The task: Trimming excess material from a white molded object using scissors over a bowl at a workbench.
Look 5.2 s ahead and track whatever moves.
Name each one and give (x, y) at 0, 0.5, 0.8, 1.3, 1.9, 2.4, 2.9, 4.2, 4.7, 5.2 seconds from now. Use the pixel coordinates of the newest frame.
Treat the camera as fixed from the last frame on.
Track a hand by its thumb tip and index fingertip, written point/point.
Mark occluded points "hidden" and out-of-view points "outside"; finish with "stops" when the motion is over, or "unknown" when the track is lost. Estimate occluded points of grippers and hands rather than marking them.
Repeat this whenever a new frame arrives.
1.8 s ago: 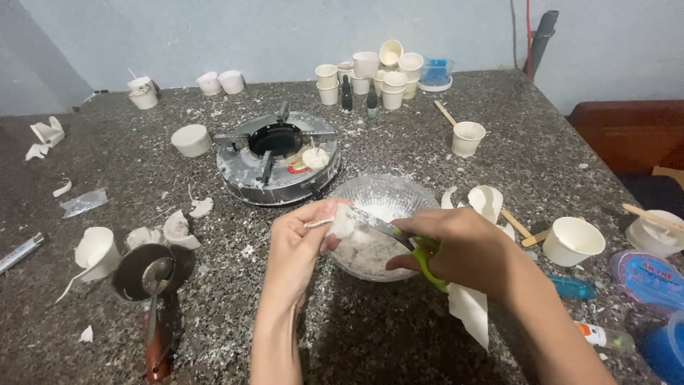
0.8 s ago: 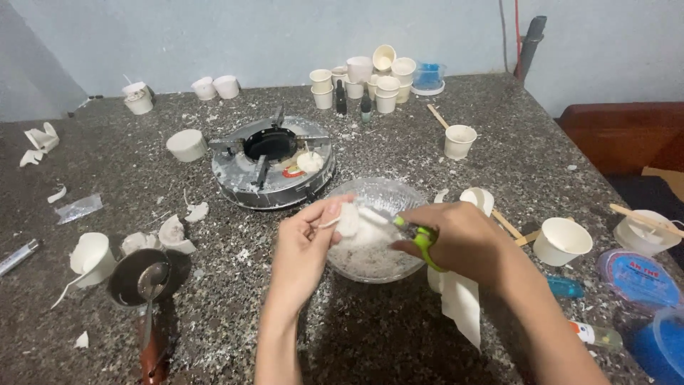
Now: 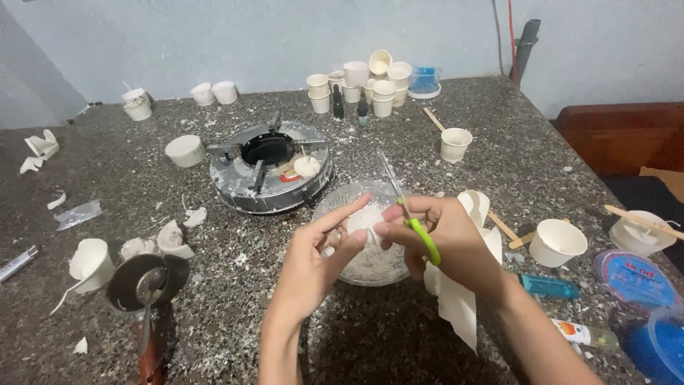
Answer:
white wax candle piece with wick: (364, 221) (371, 209) (370, 204) (360, 204) (354, 204) (350, 205) (345, 208) (328, 203) (342, 207) (344, 203)
green-handled scissors: (406, 211) (414, 201) (406, 208) (410, 211) (393, 224) (392, 224) (396, 221) (386, 232) (391, 229) (406, 219)
left hand: (370, 234)/(370, 194) (371, 243)/(363, 188) (361, 228)/(357, 185) (364, 219)/(353, 189) (357, 222)/(352, 182) (354, 221)/(348, 182) (352, 221)/(346, 185) (331, 210)/(328, 188) (349, 213)/(344, 188) (346, 208)/(342, 186)
right hand: (377, 227)/(384, 237) (380, 218)/(387, 233) (375, 226)/(386, 249) (385, 230)/(408, 222) (368, 257)/(415, 247) (371, 259)/(394, 229) (388, 253)/(388, 215) (379, 261)/(381, 221) (383, 261)/(390, 220) (389, 253)/(407, 213)

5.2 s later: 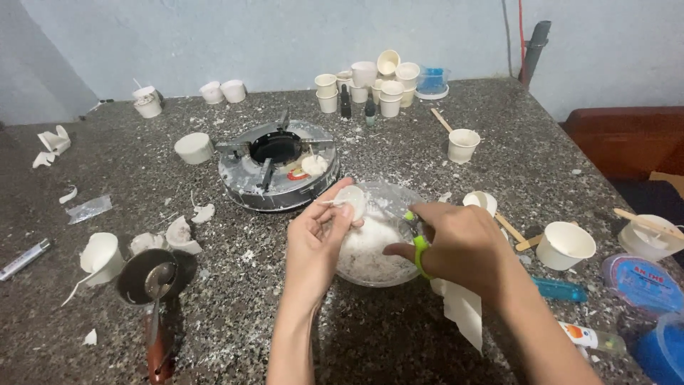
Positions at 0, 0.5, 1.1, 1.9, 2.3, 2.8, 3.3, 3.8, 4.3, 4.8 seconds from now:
green-handled scissors: (411, 219) (398, 231) (420, 212) (417, 220) (404, 228) (408, 221) (412, 218) (397, 227) (400, 227) (401, 231)
left hand: (353, 207)/(350, 185) (350, 210)/(345, 184) (351, 224)/(342, 185) (351, 220)/(337, 180) (348, 219)/(341, 181) (329, 201)/(330, 191) (333, 203)/(331, 181) (350, 213)/(350, 187) (344, 211)/(345, 185) (346, 211)/(350, 190)
right hand: (395, 252)/(413, 213) (389, 257)/(403, 232) (404, 232)/(426, 211) (402, 231)/(423, 224) (401, 241)/(420, 240) (398, 235)/(416, 227) (409, 237)/(416, 219) (383, 247)/(401, 226) (392, 246)/(399, 224) (392, 253)/(403, 227)

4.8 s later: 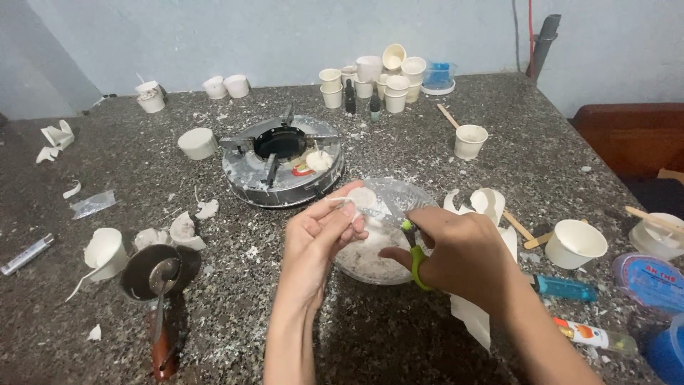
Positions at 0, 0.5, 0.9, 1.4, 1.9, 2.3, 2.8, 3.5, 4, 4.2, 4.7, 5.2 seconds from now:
white wax candle piece with wick: (361, 202) (352, 203) (348, 197) (367, 202) (365, 194) (356, 191) (367, 194) (375, 197) (361, 193) (357, 192) (363, 196) (367, 199)
green-handled scissors: (407, 228) (403, 228) (413, 225) (408, 225) (409, 222) (420, 214) (409, 224) (413, 220) (424, 208) (419, 218) (420, 213) (413, 224)
left hand: (351, 208)/(355, 186) (346, 212)/(346, 188) (346, 204)/(343, 180) (361, 211)/(365, 187) (363, 205)/(371, 181) (354, 201)/(357, 183) (367, 202)/(371, 189) (373, 202)/(377, 198) (359, 197)/(364, 192) (354, 198)/(359, 184) (358, 208)/(363, 183) (360, 211)/(367, 189)
right hand: (397, 251)/(409, 224) (385, 257)/(391, 225) (393, 253)/(415, 232) (392, 244)/(414, 229) (390, 232)/(429, 241) (394, 224)/(424, 235) (394, 231)/(425, 241) (402, 222)/(424, 226) (407, 224)/(426, 218) (395, 236)/(428, 237) (396, 227)/(421, 225) (393, 237)/(426, 238)

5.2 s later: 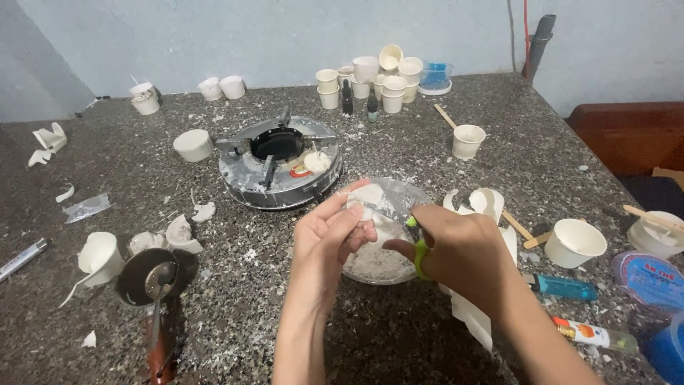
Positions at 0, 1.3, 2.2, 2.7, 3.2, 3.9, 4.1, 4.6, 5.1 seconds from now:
white wax candle piece with wick: (366, 200) (363, 200) (364, 184) (347, 170) (363, 197) (365, 205) (365, 203) (354, 190) (356, 186)
green-handled scissors: (411, 225) (424, 208) (416, 202) (395, 169) (405, 191) (408, 195) (403, 193) (399, 192) (404, 188)
left hand: (359, 212)/(365, 190) (354, 204)/(360, 180) (362, 196)/(358, 197) (343, 181)/(349, 183) (366, 222)/(356, 206) (354, 207)/(354, 185) (351, 202)/(349, 182) (366, 203)/(359, 179) (361, 203)/(344, 170)
right hand: (392, 238)/(425, 239) (402, 225)/(429, 234) (377, 209)/(378, 215) (362, 195)/(374, 216) (373, 207)/(383, 229) (375, 216)/(383, 230) (369, 221)/(379, 235) (365, 207)/(365, 216) (365, 204)/(377, 217)

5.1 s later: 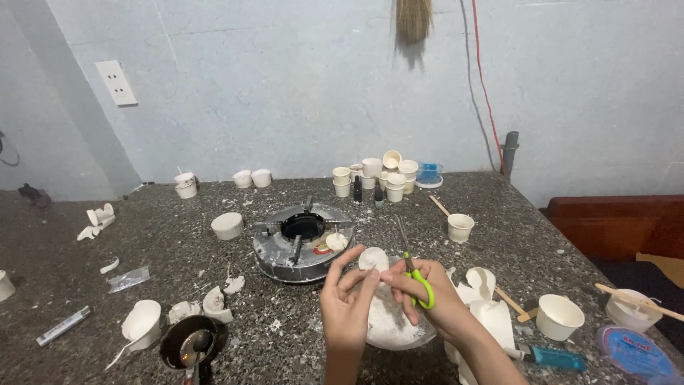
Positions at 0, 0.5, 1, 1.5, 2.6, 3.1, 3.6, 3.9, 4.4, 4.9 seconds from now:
white wax candle piece with wick: (373, 262) (351, 259) (363, 266) (359, 269) (361, 274) (352, 269) (355, 270) (360, 282) (353, 266) (360, 270)
green-handled scissors: (410, 264) (402, 277) (396, 287) (392, 291) (391, 291) (388, 294) (389, 295) (390, 289) (390, 292) (395, 282)
left hand: (378, 276)/(363, 250) (350, 266)/(336, 246) (365, 275)/(356, 253) (362, 281)/(351, 254) (362, 280)/(355, 258) (352, 273)/(346, 256) (356, 275)/(348, 254) (362, 280)/(354, 259) (359, 277)/(343, 250) (365, 277)/(353, 253)
right hand: (381, 276)/(390, 287) (386, 295)/(412, 293) (382, 308)/(407, 301) (374, 309)/(406, 310) (372, 317)/(403, 310) (365, 325)/(401, 307) (368, 320)/(397, 309) (377, 308)/(396, 314) (372, 322)/(401, 305) (383, 296)/(391, 303)

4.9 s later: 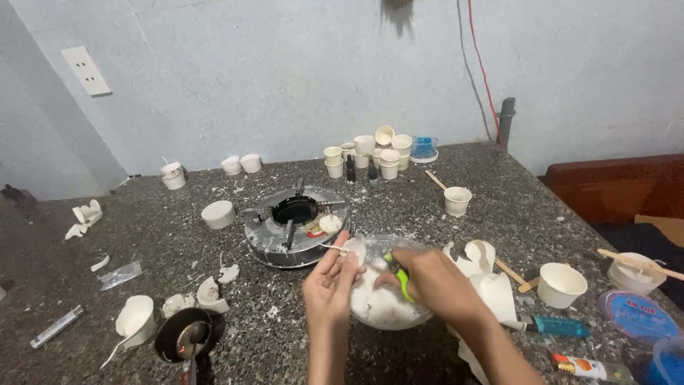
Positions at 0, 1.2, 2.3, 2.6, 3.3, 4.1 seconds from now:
white wax candle piece with wick: (354, 251) (348, 253) (351, 249) (348, 246) (355, 250) (368, 257)
green-handled scissors: (391, 261) (391, 263) (406, 250) (394, 264) (393, 268) (400, 260)
left hand: (358, 258)/(346, 235) (354, 259)/(338, 236) (360, 262)/(344, 229) (360, 262)/(337, 230) (363, 264)/(344, 229) (369, 268)/(357, 230)
right hand: (379, 276)/(389, 282) (377, 287)/(372, 240) (393, 269)/(412, 263) (381, 281)/(394, 275) (428, 287)/(411, 290) (431, 276)/(415, 280)

